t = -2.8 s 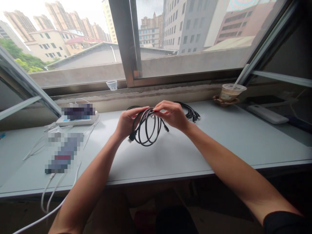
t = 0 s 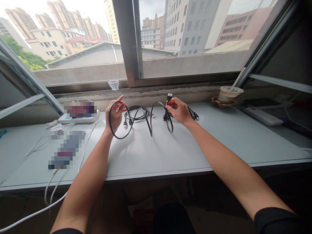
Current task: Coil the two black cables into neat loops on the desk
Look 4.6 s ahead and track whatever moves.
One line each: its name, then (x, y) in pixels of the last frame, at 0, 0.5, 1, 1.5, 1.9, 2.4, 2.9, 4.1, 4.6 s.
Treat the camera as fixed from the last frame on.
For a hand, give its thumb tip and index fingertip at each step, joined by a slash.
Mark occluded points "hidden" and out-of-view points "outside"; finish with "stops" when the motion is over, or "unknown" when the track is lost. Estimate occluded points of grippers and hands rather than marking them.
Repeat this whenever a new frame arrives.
black cable: (142, 118) (143, 117) (141, 118) (135, 121) (136, 122) (141, 129) (138, 132) (143, 129) (143, 126)
left hand: (125, 104)/(125, 100) (125, 103)/(121, 101) (123, 101)/(120, 102) (107, 97)/(105, 100) (118, 99)/(116, 98) (139, 107)/(137, 105) (141, 107)/(137, 109) (145, 115)/(141, 110) (144, 116)/(144, 108)
right hand: (166, 106)/(167, 105) (166, 107)/(167, 106) (165, 110)/(164, 109) (160, 117)/(155, 117) (156, 120)/(151, 120) (144, 128)/(141, 127) (140, 130)/(143, 128) (147, 125)/(151, 123) (152, 123)/(151, 125)

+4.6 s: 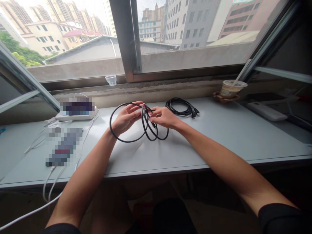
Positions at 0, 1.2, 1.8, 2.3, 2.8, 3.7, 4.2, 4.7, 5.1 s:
black cable: (140, 122) (145, 116) (156, 123) (149, 126) (146, 123) (156, 118) (180, 106) stops
left hand: (141, 112)/(141, 104) (135, 114)/(137, 111) (143, 114)/(142, 121) (145, 111)/(147, 111) (140, 111)/(144, 108) (141, 111)/(145, 105) (130, 110)/(132, 108) unknown
right hand: (150, 120)/(149, 121) (156, 115)/(154, 97) (155, 108)/(152, 107) (152, 113)/(146, 109) (152, 111)/(146, 107) (157, 106)/(153, 105) (184, 101)/(185, 101) (181, 98)/(182, 94) (146, 105)/(140, 101)

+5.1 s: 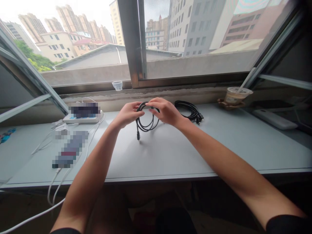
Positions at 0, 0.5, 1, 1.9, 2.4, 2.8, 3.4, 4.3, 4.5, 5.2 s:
black cable: (147, 118) (154, 125) (149, 121) (137, 118) (139, 120) (141, 124) (142, 123) (140, 124) (144, 130) (150, 128)
left hand: (145, 114)/(147, 107) (150, 117)/(152, 113) (136, 108)/(136, 106) (97, 98)/(101, 97) (107, 99)/(108, 97) (125, 103)/(124, 98) (126, 103)/(125, 98) (123, 100)/(122, 101) (139, 106)/(136, 108) (152, 128)/(143, 105)
right hand: (152, 109)/(146, 105) (155, 113)/(152, 113) (171, 106)/(162, 100) (179, 104)/(172, 104) (176, 103)/(174, 105) (167, 107)/(166, 105) (165, 109)/(165, 109) (163, 113)/(158, 113) (158, 118)/(154, 119) unknown

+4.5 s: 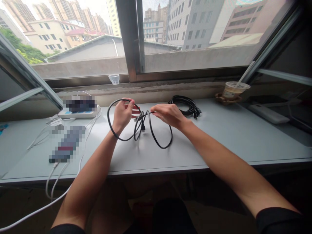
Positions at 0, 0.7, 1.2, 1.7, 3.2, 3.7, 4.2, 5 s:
black cable: (141, 124) (147, 122) (144, 120) (146, 106) (149, 122) (146, 121) (143, 120) (147, 129)
left hand: (136, 100)/(133, 102) (150, 122)/(140, 100) (144, 114)/(143, 99) (137, 106)/(133, 108) (139, 110)/(143, 109) (136, 107)/(140, 104) (136, 106)/(139, 105) (147, 113)/(149, 114)

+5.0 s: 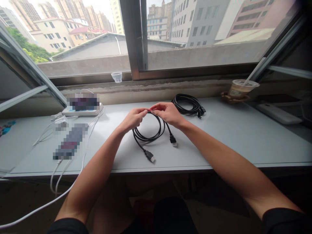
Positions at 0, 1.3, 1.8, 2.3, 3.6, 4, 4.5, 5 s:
black cable: (187, 103) (187, 103) (185, 103) (185, 98) (147, 119) stops
black cable: (149, 127) (151, 121) (147, 112) (147, 108) hidden (145, 109) stops
left hand: (149, 111)/(152, 113) (145, 112)/(148, 109) (141, 107)/(143, 106) (142, 103)/(143, 99) (148, 110)/(151, 106) (147, 108)/(149, 106) (152, 113)/(151, 107) (150, 110)/(153, 109)
right hand: (150, 111)/(150, 111) (149, 107)/(149, 106) (190, 98)/(192, 92) (192, 92)/(190, 88) (159, 108)/(155, 106) (161, 107)/(155, 101) (156, 109)/(154, 107) (158, 109)/(152, 106)

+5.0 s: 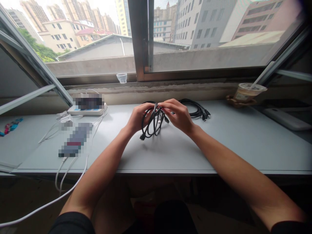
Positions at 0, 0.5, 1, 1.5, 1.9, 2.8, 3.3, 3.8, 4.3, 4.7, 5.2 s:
black cable: (153, 120) (154, 116) (153, 115) (154, 113) (150, 112) (150, 113) (149, 113) (155, 124) (154, 121) (151, 118) (151, 121)
left hand: (155, 111)/(158, 110) (147, 103)/(149, 102) (136, 97)/(139, 97) (128, 93)/(131, 96) (109, 91)/(113, 91) (121, 93)/(124, 92) (119, 91)/(124, 93) (154, 101)/(153, 106) (158, 115)/(154, 103) (156, 110)/(151, 96) (155, 116)/(157, 99)
right hand: (164, 110)/(158, 107) (174, 104)/(164, 100) (175, 103)/(178, 105) (185, 102)/(180, 102) (183, 104)/(183, 107) (178, 102)/(182, 100) (174, 107)/(177, 106) (159, 119)/(158, 120) (156, 122)/(158, 123) (162, 113)/(164, 116) (168, 116)/(172, 120)

